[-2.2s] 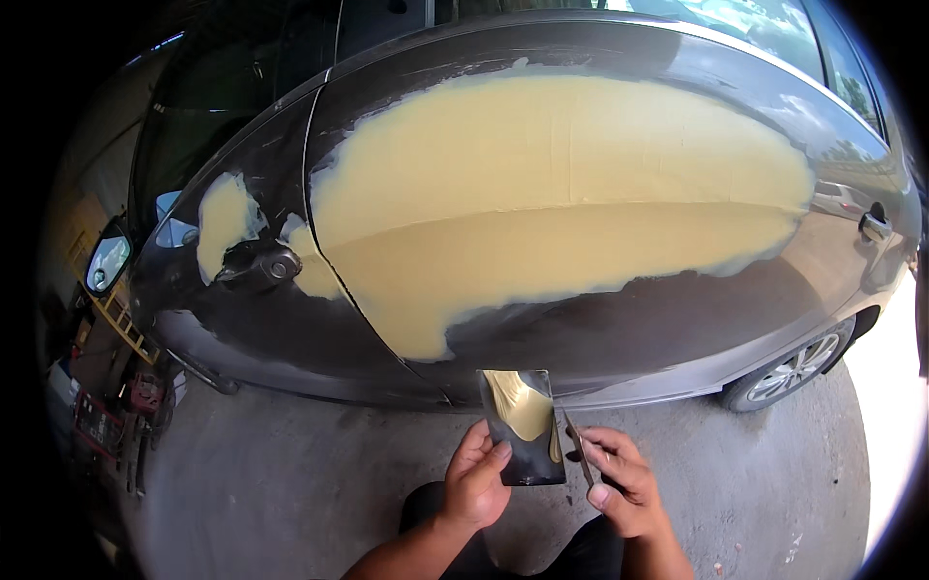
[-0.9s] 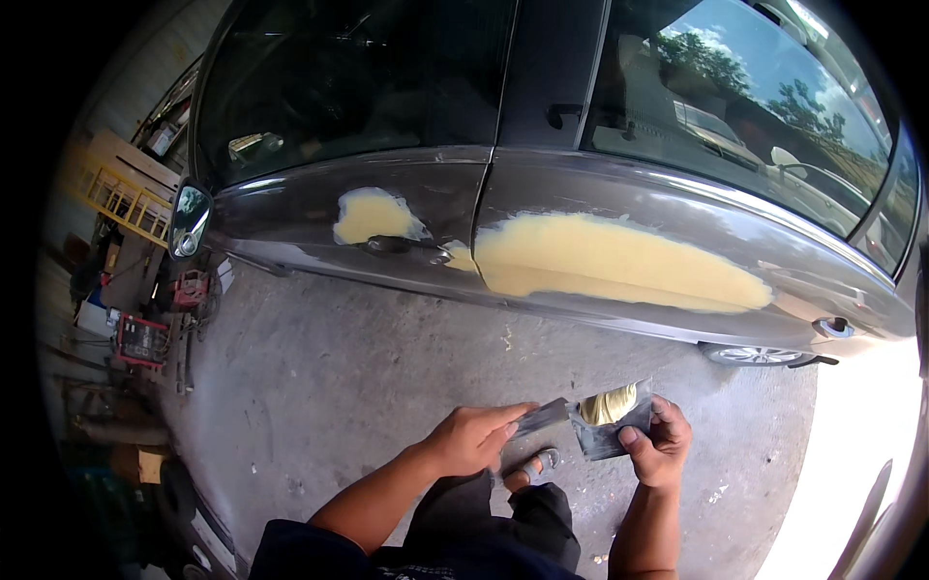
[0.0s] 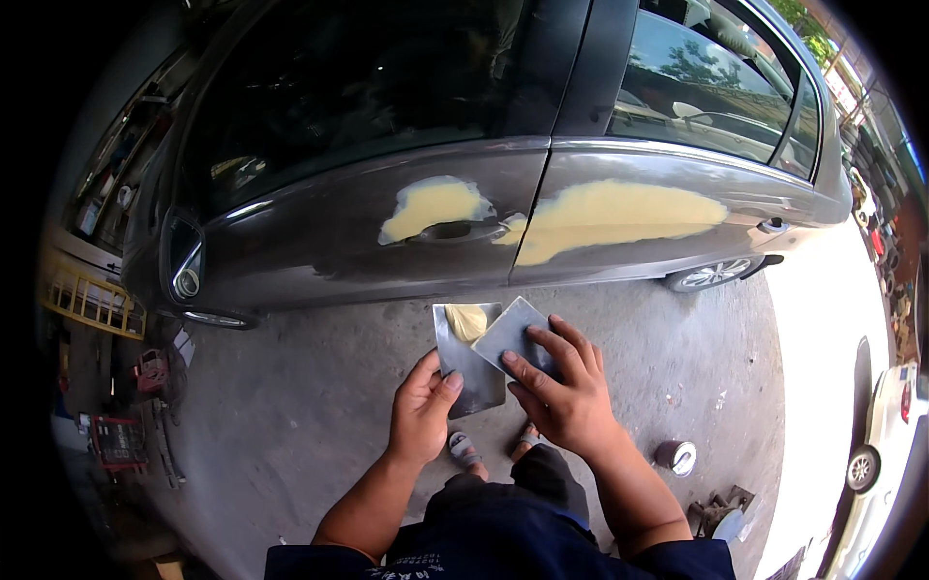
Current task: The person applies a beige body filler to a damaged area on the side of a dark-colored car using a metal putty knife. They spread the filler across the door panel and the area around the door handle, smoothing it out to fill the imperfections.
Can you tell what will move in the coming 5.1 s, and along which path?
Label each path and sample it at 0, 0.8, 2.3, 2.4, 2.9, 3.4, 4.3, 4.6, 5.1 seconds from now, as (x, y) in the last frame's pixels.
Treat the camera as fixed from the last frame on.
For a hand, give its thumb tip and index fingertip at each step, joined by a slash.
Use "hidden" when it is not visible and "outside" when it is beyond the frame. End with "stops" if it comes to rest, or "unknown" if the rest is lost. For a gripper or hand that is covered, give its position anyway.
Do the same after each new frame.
wide metal putty plate: (469, 358) (458, 275) (453, 297) (455, 297) (454, 296) (454, 297) (454, 305) (455, 310) (437, 274)
small metal putty knife: (518, 339) (569, 370) (535, 274) (535, 280) (532, 273) (536, 275) (499, 338) (520, 310) (535, 271)
dark gray front car door: (356, 188) (391, 174) (398, 225) stops
left hand: (457, 375)/(461, 343) (443, 273)/(446, 264) (431, 294)/(450, 277) (431, 293)/(451, 276) (432, 289)/(455, 270) (432, 292)/(453, 275) (439, 313)/(444, 293) (440, 318)/(446, 299) (420, 278)/(427, 265)
right hand: (522, 387)/(508, 356) (561, 387)/(567, 370) (524, 291)/(522, 268) (525, 294)/(523, 273) (527, 289)/(522, 269) (530, 290)/(526, 270) (490, 363)/(494, 343) (513, 328)/(513, 314) (529, 286)/(522, 270)

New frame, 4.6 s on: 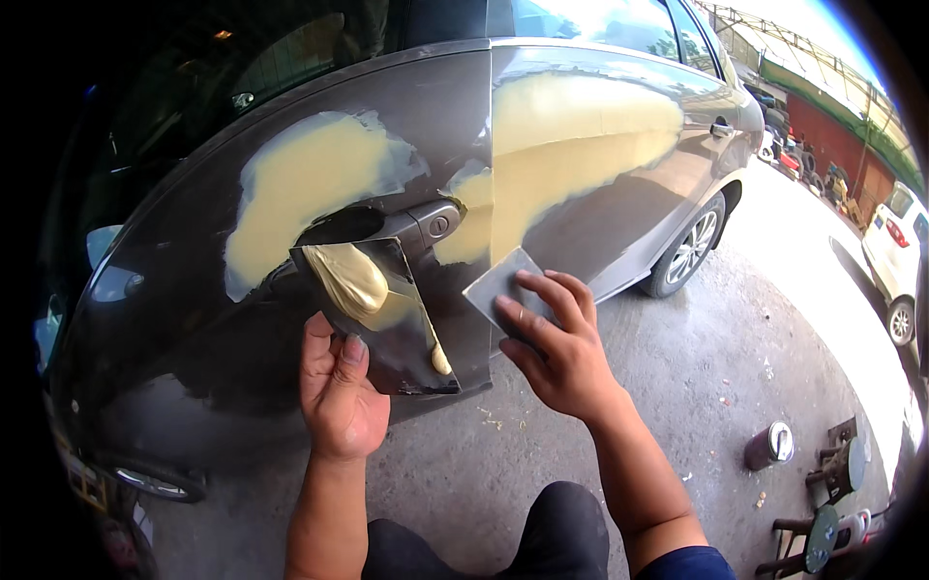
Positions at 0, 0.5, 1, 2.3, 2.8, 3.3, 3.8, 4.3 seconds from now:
wide metal putty plate: (376, 316) (332, 268) (332, 273) (348, 271) (342, 271) (342, 271) (337, 271) (379, 329)
small metal putty knife: (511, 296) (506, 209) (516, 179) (534, 270) (505, 235) (503, 237) (494, 253) (521, 319)
left hand: (351, 342)/(351, 294) (299, 281)/(309, 255) (297, 285)/(309, 254) (319, 297)/(321, 261) (307, 287)/(318, 251) (307, 288)/(318, 255) (301, 286)/(312, 253) (366, 365)/(359, 326)
right hand: (512, 344)/(500, 302) (506, 250)/(483, 214) (518, 222)/(502, 179) (520, 302)/(522, 261) (491, 273)/(481, 233) (495, 274)/(479, 237) (487, 290)/(472, 250) (507, 367)/(506, 327)

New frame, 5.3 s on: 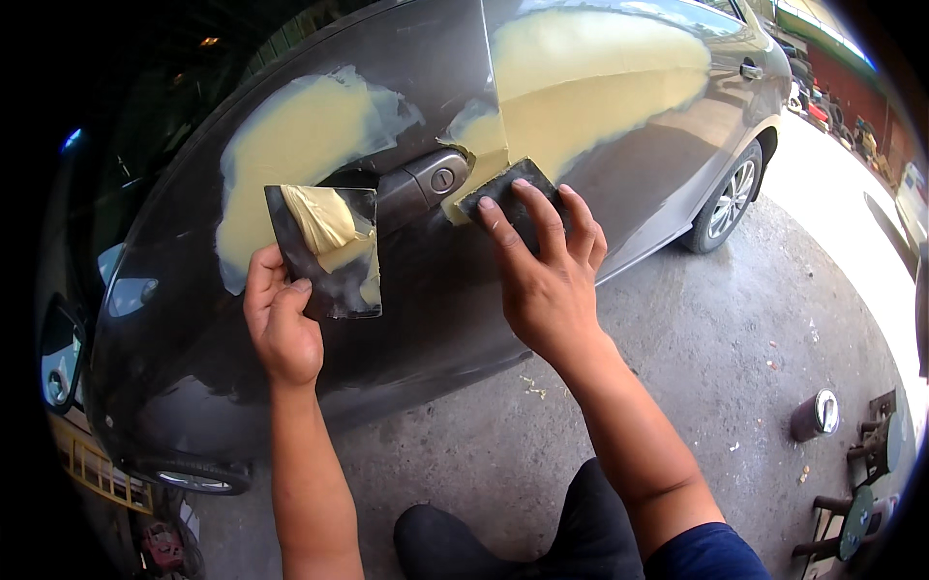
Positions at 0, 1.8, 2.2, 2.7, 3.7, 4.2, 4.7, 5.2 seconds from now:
wide metal putty plate: (328, 251) (327, 261) (325, 262) (323, 263) (324, 264) (324, 264) (321, 267) (369, 310)
small metal putty knife: (514, 206) (520, 190) (524, 186) (528, 204) (524, 183) (520, 186) (514, 208) (498, 320)
right hand: (522, 251)/(485, 211) (530, 235)/(494, 199) (532, 233)/(499, 194) (540, 252)/(503, 205) (517, 230)/(500, 180) (523, 235)/(495, 184) (516, 255)/(490, 206) (505, 396)/(490, 345)

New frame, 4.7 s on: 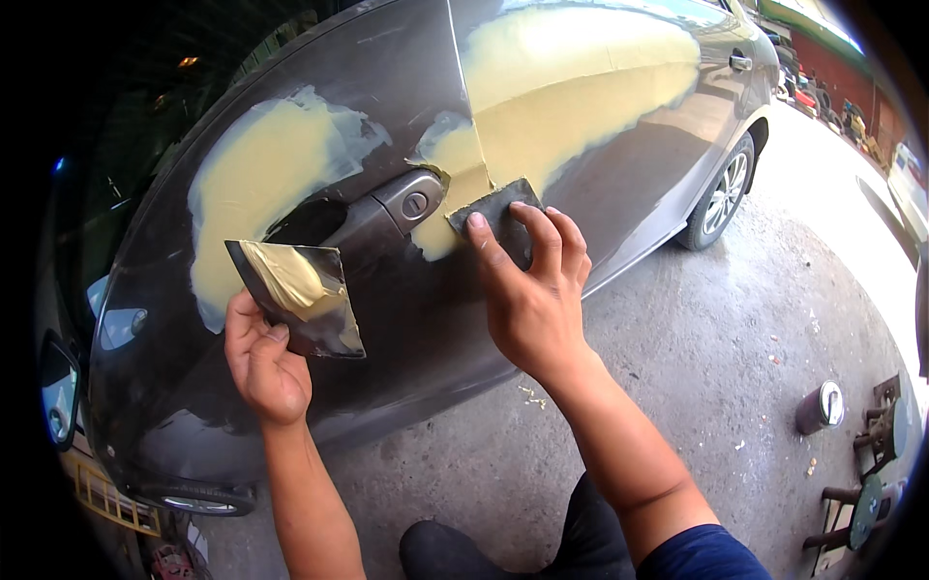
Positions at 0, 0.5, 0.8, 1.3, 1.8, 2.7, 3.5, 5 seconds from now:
wide metal putty plate: (302, 299) (352, 344) (327, 356) (292, 285) (290, 287) (317, 330) (385, 422) (423, 415)
small metal putty knife: (501, 225) (487, 352) (506, 297) (501, 213) (464, 275) (508, 333) (502, 241) (600, 285)
left hand: (271, 335)/(270, 279) (341, 394)/(319, 334) (311, 411)/(291, 337) (262, 320)/(264, 269) (258, 321)/(264, 269) (301, 375)/(286, 318) (372, 460)/(359, 411) (419, 444)/(405, 407)
right hand: (506, 274)/(475, 224) (499, 429)/(479, 381) (510, 347)/(493, 307) (495, 256)/(479, 206) (460, 313)/(445, 271) (505, 399)/(496, 340) (517, 270)/(508, 238) (606, 336)/(585, 289)

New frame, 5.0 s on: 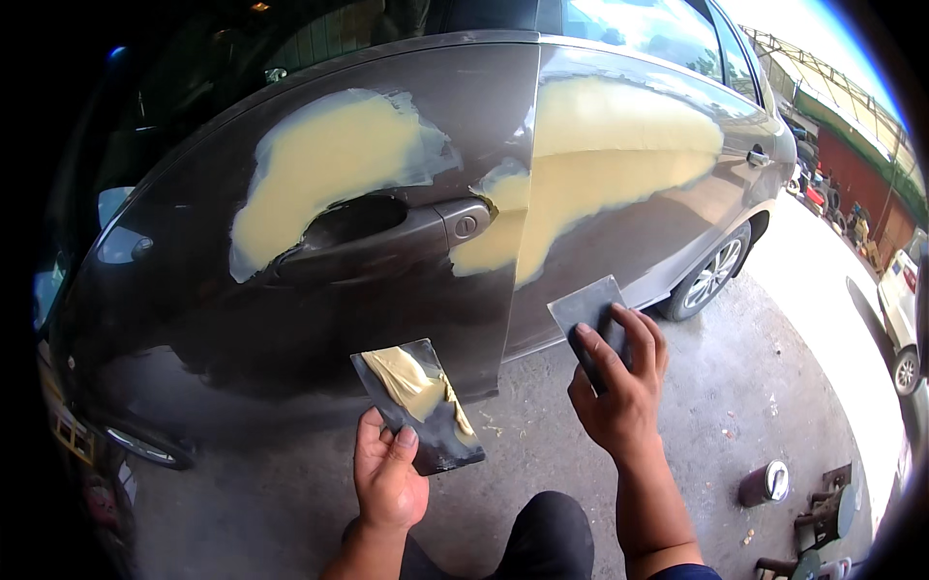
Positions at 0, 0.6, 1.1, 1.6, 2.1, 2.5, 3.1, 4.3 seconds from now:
wide metal putty plate: (418, 406) (426, 426) (419, 423) (405, 404) (393, 382) (404, 388) (342, 411) (225, 238)
small metal putty knife: (594, 329) (555, 205) (555, 242) (510, 399) (540, 378) (499, 402) (561, 366) (611, 372)
dark gray front car door: (261, 181) (261, 181) (261, 181) (261, 181) (261, 181) (261, 181) (261, 181) (279, 161)
left hand: (408, 431)/(402, 396) (414, 448)/(410, 413) (406, 445)/(403, 412) (396, 438)/(389, 393) (398, 428)/(376, 387) (413, 438)/(395, 400) (334, 440)/(324, 406) (206, 256)/(211, 229)
right hand: (587, 372)/(582, 329) (573, 250)/(541, 216) (553, 293)/(534, 250) (522, 455)/(504, 416) (538, 431)/(535, 392) (509, 451)/(495, 420) (553, 407)/(563, 364) (605, 412)/(614, 381)

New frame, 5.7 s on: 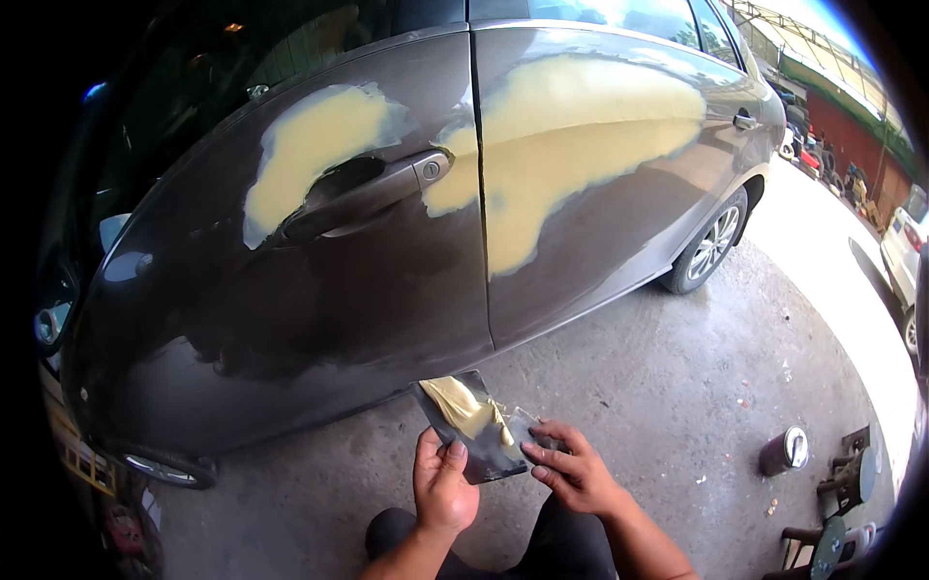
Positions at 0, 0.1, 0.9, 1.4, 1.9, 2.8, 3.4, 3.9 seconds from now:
wide metal putty plate: (470, 425) (462, 421) (392, 375) (399, 244) (431, 300) (876, 111) hidden hidden
small metal putty knife: (534, 435) (543, 426) (574, 413) (630, 428) (822, 430) hidden (897, 237) (847, 189)
dark gray front car door: (261, 174) (261, 174) (261, 174) (264, 161) (265, 142) hidden hidden hidden
left hand: (458, 444)/(457, 417) (451, 443)/(447, 412) (376, 402)/(374, 371) (365, 244)/(371, 231) (396, 285)/(411, 276) unknown
right hand: (537, 472)/(528, 444) (547, 464)/(544, 435) (574, 445)/(576, 421) (629, 456)/(630, 434) (836, 470)/(822, 442) unknown

